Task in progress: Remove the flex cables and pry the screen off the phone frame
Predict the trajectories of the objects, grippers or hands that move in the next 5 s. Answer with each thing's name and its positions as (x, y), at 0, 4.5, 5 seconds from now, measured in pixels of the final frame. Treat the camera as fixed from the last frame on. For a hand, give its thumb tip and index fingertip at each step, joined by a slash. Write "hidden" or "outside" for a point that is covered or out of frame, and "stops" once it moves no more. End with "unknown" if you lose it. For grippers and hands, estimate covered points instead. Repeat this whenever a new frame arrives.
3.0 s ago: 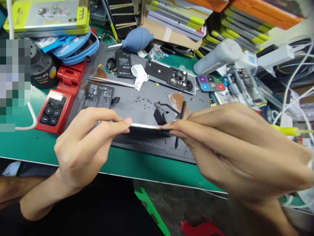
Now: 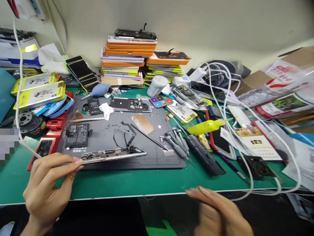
opened phone frame with screen: (110, 155) (113, 149) (112, 146)
left hand: (74, 164)/(80, 166) (72, 162)/(86, 155) unknown

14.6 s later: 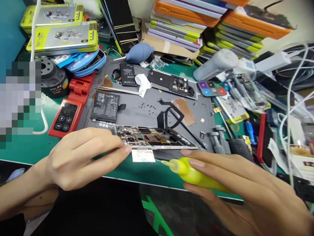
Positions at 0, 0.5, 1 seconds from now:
yellow needle-tip squeeze bottle: (199, 174) (185, 170) (195, 172)
right hand: (186, 176)/(184, 166) (178, 172)/(175, 160) (184, 170)/(183, 160)

